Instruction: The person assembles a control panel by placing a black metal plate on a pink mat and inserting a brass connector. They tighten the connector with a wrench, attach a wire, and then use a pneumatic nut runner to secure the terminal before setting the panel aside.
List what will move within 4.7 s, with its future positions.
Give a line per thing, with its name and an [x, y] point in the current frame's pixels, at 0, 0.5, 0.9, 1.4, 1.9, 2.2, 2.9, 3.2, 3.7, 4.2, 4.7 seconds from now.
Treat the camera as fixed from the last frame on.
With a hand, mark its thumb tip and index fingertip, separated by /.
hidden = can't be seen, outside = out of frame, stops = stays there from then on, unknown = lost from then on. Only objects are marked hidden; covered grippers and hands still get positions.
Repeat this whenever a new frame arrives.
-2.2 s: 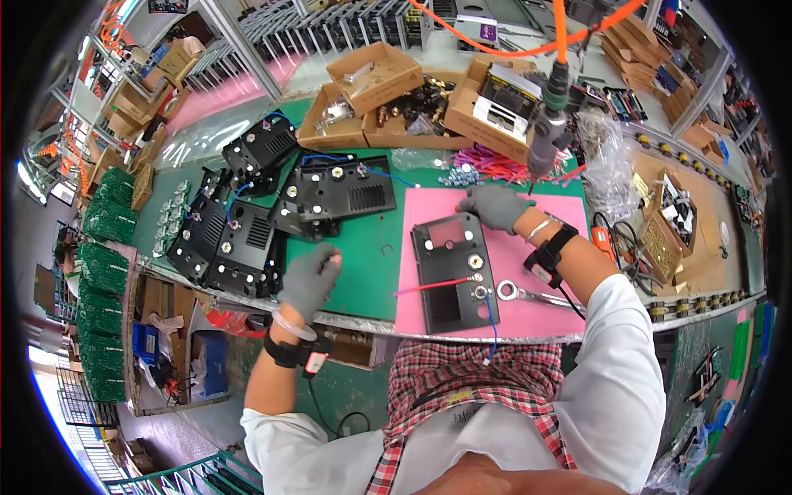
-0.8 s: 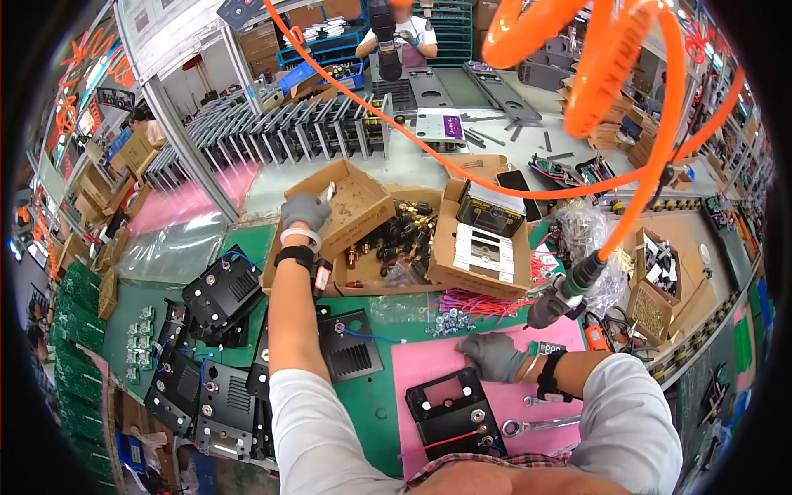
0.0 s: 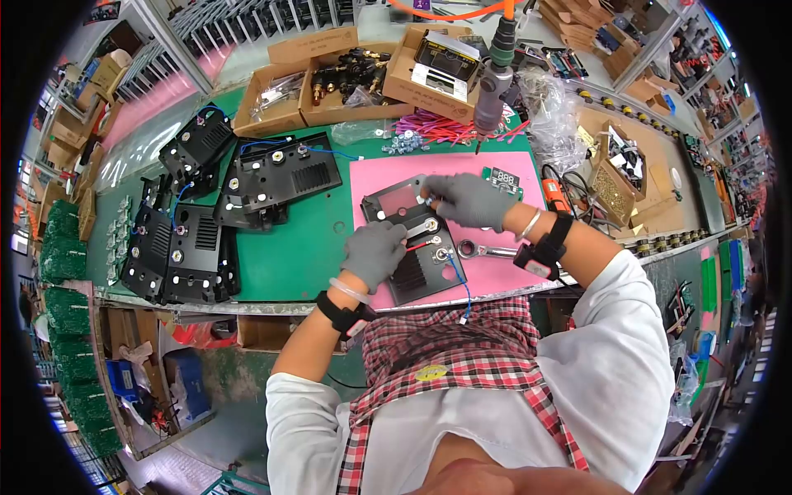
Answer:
left hand: [402, 244]/[400, 237] [405, 240]/[402, 234] [405, 231]/[403, 227] [402, 231]/[403, 228] [403, 232]/[404, 229] [403, 231]/[406, 225] [401, 233]/[409, 219] [401, 235]/[416, 222] stops
right hand: [434, 204]/[429, 195] [437, 223]/[426, 218] [432, 218]/[430, 212] [434, 221]/[426, 217] [426, 226]/[435, 214] [420, 225]/[423, 212] [440, 214]/[435, 212] [439, 217]/[433, 214] [437, 218]/[424, 216] [434, 218]/[435, 206] [432, 221]/[437, 208]

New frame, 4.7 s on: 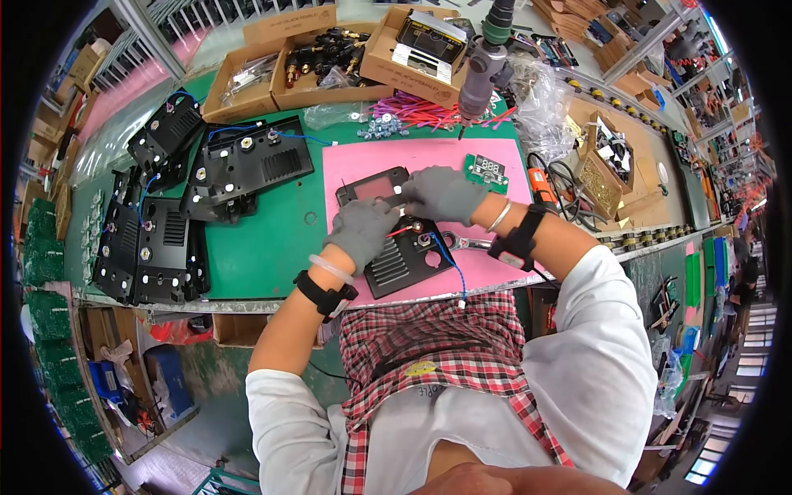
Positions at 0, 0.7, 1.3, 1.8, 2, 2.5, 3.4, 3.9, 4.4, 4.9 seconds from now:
grey and green pneumatic nut runner: [486, 62] [484, 63] [474, 89] [451, 93] [449, 96] [438, 97] [389, 91] [392, 93] [407, 89] [407, 92]
right hand: [411, 212]/[416, 198] [480, 101]/[491, 76] [423, 145]/[418, 99] [407, 147]/[408, 112] [407, 149]/[407, 111] [401, 150]/[400, 124] [387, 143]/[393, 107] [388, 138]/[396, 100] [394, 145]/[396, 108] [391, 149]/[393, 106]

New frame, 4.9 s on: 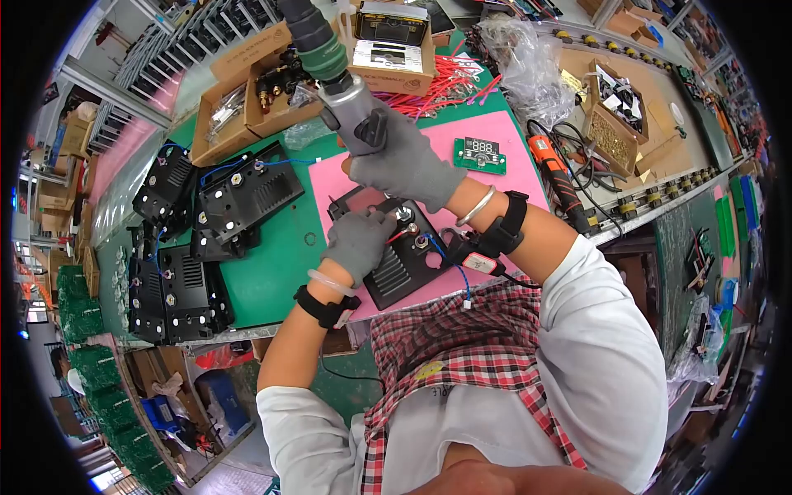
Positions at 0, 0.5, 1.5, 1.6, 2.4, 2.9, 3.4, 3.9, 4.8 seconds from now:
flat silver metal strip: [391, 219] [392, 219] [379, 235] stops
grey and green pneumatic nut runner: [348, 104] [346, 105] [359, 136] [351, 145] [361, 169] [366, 171] [364, 182] [383, 71] [435, 38]
left hand: [377, 235]/[387, 220] [379, 232]/[392, 218] [395, 259]/[354, 230] [396, 259]/[353, 232] [397, 257]/[366, 235] [397, 257]/[365, 237] [396, 256]/[365, 237] [396, 256]/[366, 236] [436, 310]/[436, 287]
right hand: [346, 169]/[343, 119] [348, 168]/[345, 123] [349, 194]/[340, 138] [347, 205]/[338, 145] [345, 221]/[342, 148] [348, 228]/[346, 154] [354, 214]/[343, 172] [361, 150]/[366, 87] [473, 173]/[459, 157]

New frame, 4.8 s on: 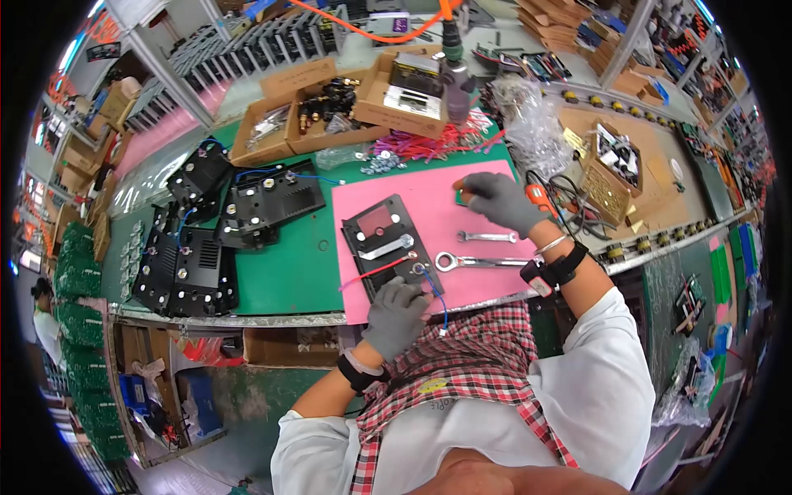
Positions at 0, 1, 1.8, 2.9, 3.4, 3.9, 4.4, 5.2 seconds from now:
black and brass connector: hidden hidden [382, 240] [500, 236] [439, 265] [500, 258] [478, 266] [426, 293]
small clear plastic bag: [339, 124] hidden [372, 261] [285, 359] hidden hidden hidden hidden
small clear plastic bag: [339, 157] [339, 157] [339, 157] [339, 157] [339, 157] [343, 158] [239, 314] hidden
left hand: [425, 318]/[427, 296] [368, 311]/[364, 293] [387, 272]/[391, 249] [282, 362]/[285, 361] [323, 308]/[318, 305] [336, 178]/[336, 166] [244, 335]/[240, 331] [415, 314]/[416, 290]
right hand: [468, 200]/[458, 188] [334, 125]/[333, 118] [393, 258]/[378, 239] [515, 246]/[494, 223] [439, 290]/[444, 246] [495, 275]/[498, 231] [473, 286]/[474, 230] [418, 311]/[436, 265]

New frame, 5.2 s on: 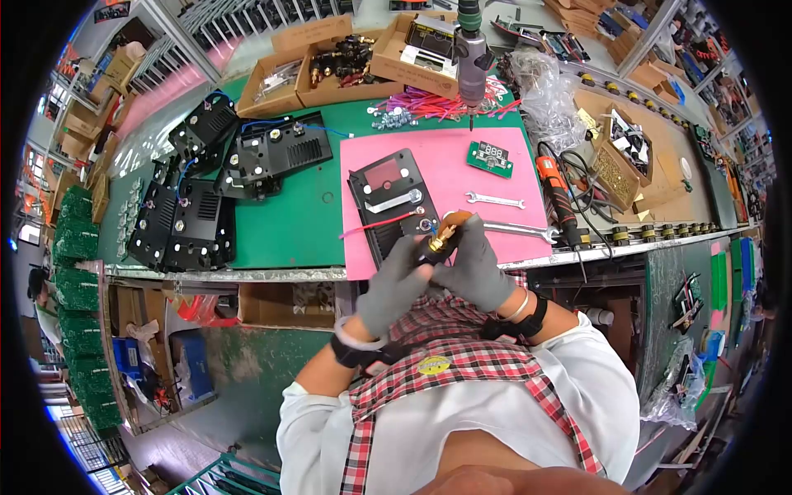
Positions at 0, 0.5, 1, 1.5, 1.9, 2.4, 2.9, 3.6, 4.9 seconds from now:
black and brass connector: [436, 246] [439, 245] [440, 235] [442, 177] [439, 173] [419, 173] [429, 185] stops
small brass nut: [444, 235] [447, 242] [445, 232] [457, 170] [459, 167] [458, 176] hidden hidden hidden
left hand: [423, 266]/[424, 244] [437, 256]/[430, 232] [431, 233]/[444, 228] [433, 171]/[440, 184] [430, 168]/[436, 181] [409, 169]/[416, 181] [427, 191]/[426, 183] [419, 178]/[427, 192] [419, 174]/[429, 189]
right hand: [426, 265]/[448, 217] [457, 239]/[456, 221] [455, 224]/[456, 186] [461, 169]/[461, 154] [460, 165]/[455, 155] [456, 176]/[456, 165] [436, 183]/[436, 178] [444, 180]/[444, 152] [440, 175]/[442, 167]

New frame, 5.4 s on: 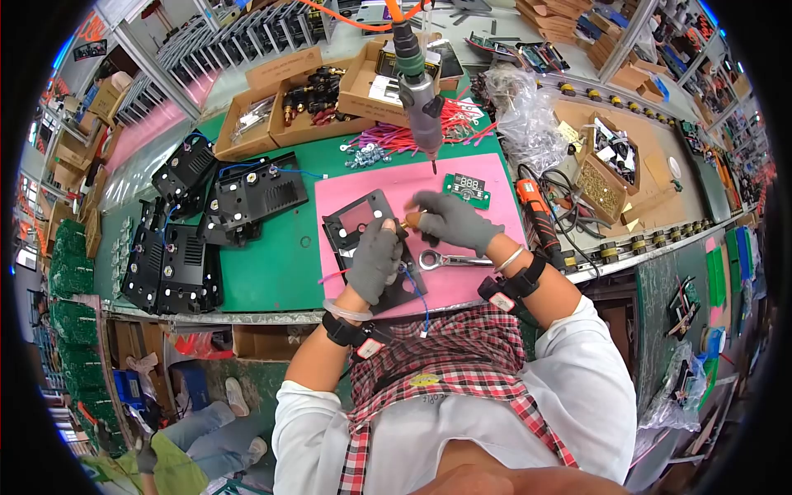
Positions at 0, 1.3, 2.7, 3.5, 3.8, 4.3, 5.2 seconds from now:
black and brass connector: [401, 229] [400, 230] [400, 234] [396, 238] [396, 238] [392, 233] [359, 253]
left hand: [388, 220]/[398, 232] [387, 222]/[398, 236] [387, 225]/[394, 241] [384, 230]/[395, 237] [385, 232]/[397, 234] [381, 227]/[391, 231] [342, 245]/[358, 267]
right hand: [413, 227]/[412, 222] [412, 228]/[405, 211] [417, 232]/[411, 225] [412, 235]/[409, 232] [410, 234]/[407, 233] [406, 225]/[403, 231] [428, 242]/[423, 231]

